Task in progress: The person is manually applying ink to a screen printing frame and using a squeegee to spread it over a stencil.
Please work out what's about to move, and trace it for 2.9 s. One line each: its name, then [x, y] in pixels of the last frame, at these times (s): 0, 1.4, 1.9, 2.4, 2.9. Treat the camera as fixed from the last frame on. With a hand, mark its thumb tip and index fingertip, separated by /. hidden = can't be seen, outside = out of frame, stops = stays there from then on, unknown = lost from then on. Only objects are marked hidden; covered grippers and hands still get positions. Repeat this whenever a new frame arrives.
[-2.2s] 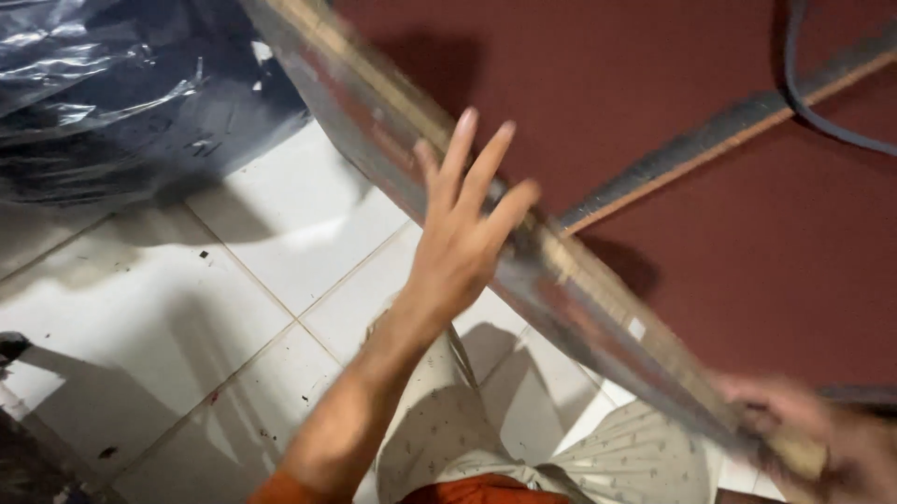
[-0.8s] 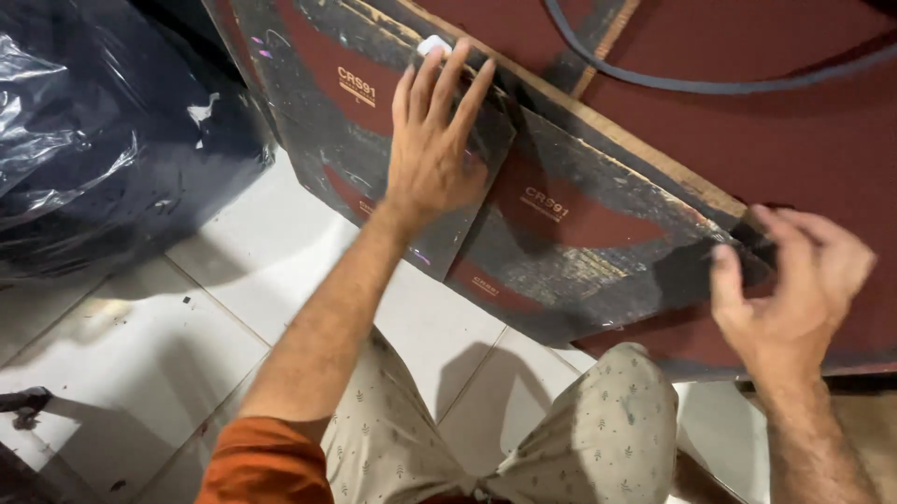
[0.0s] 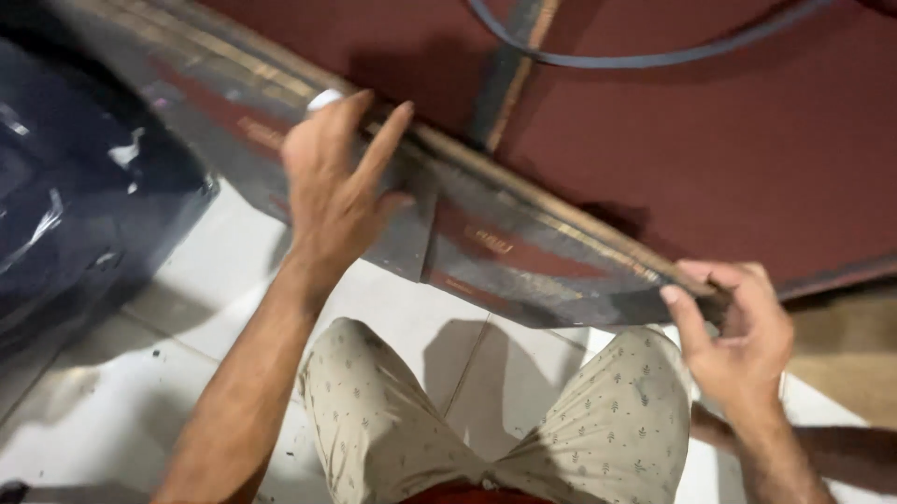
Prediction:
bunch of dark printing boards with maroon fabric: [406, 196] [352, 292] [412, 209] [426, 143] [427, 131]
left hand: [412, 197]/[402, 113] [333, 312]/[292, 282] [400, 209]/[395, 126] [443, 219]/[390, 102] outside
right hand: [670, 290]/[684, 269] [606, 437]/[589, 412] [639, 282]/[647, 262] [685, 220]/[702, 161] [710, 310]/[674, 261]

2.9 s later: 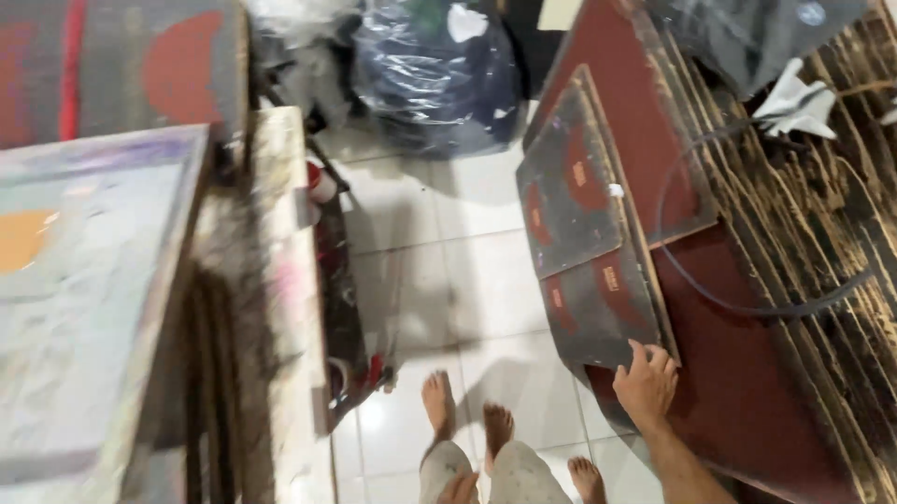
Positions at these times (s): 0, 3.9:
bunch of dark printing boards with maroon fabric: [589, 231] [135, 265]
left hand: [477, 490]/[482, 463] outside
right hand: [621, 368]/[628, 343] outside

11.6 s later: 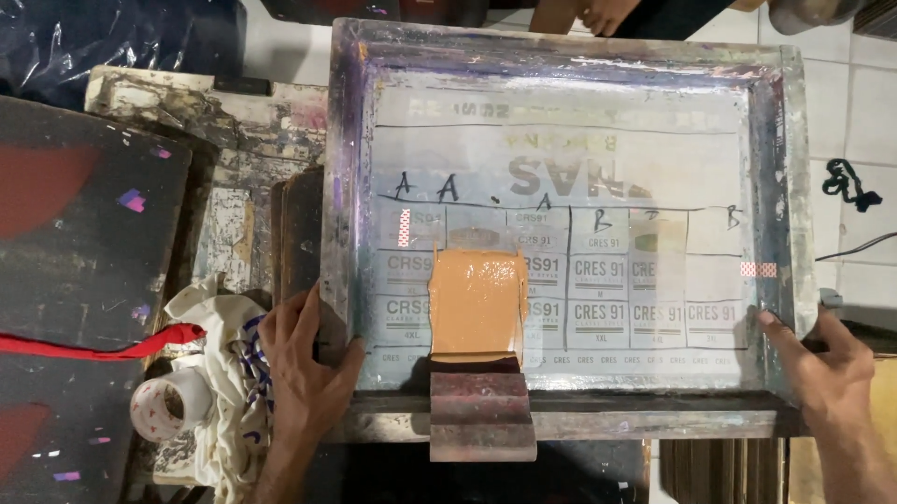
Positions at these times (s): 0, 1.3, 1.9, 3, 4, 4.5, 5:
screen printing frame: [568, 231] [534, 222] [535, 218] [551, 227] [647, 300] outside [669, 468]
small wooden squeegee: [481, 413] [497, 266] [495, 256] [487, 270] outside stops
left hand: [356, 343]/[318, 282] [354, 336]/[313, 282] [358, 339]/[315, 280] [345, 337]/[315, 294] [391, 425]/[354, 367] outside outside/[415, 503]
right hand: [761, 313]/[778, 319] [506, 274]/[498, 253] [506, 266]/[493, 242] [504, 294]/[491, 270] [851, 395]/[862, 389] unknown

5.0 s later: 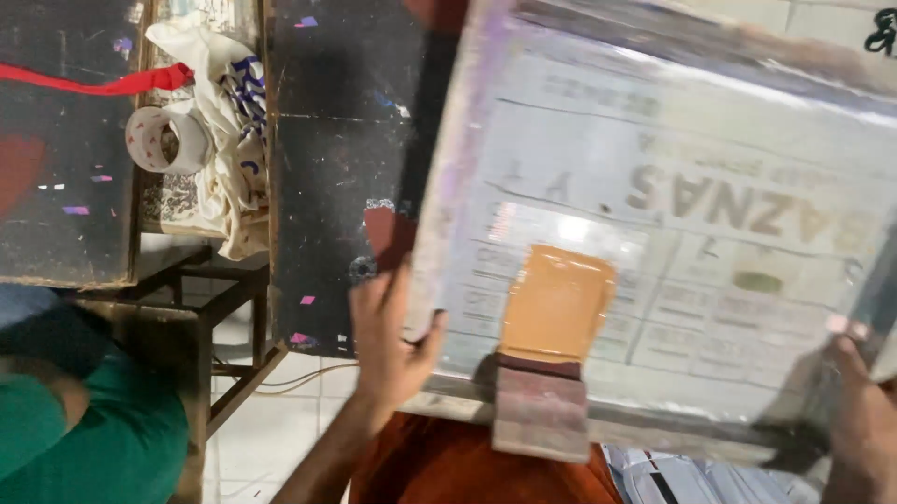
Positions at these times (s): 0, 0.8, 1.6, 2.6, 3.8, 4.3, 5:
screen printing frame: [666, 238] [558, 167] [561, 167] [545, 164] [537, 155] [540, 156] [538, 148]
small wooden squeegee: [541, 410] [541, 410] [541, 410] [462, 323] [482, 241] [482, 234] [470, 298]
left hand: [444, 316]/[414, 262] [360, 279]/[317, 233] [362, 279]/[317, 230] [356, 282]/[308, 224] [353, 279]/[309, 222] stops
right hand: [820, 319]/[841, 309] [745, 229]/[752, 231] [750, 235]/[760, 244] [476, 350]/[453, 311] [500, 254]/[476, 233] [502, 246]/[482, 225] [488, 299]/[467, 274]

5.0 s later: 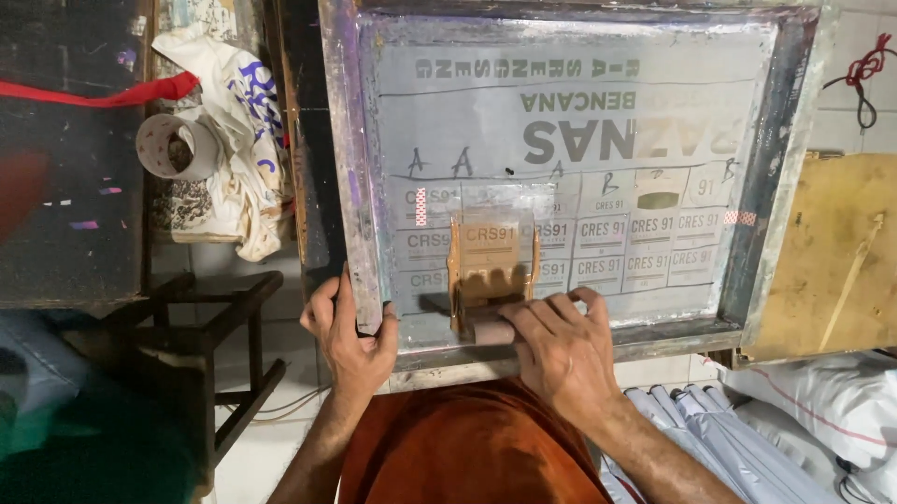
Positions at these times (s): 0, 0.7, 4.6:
screen printing frame: [561, 182] [567, 187] [697, 315]
small wooden squeegee: [507, 328] [504, 365] outside
left hand: [391, 311]/[349, 270] [393, 314]/[348, 272] [511, 385]/[481, 347]
right hand: [526, 328]/[506, 307] [513, 424]/[515, 366] [835, 389]/[835, 391]

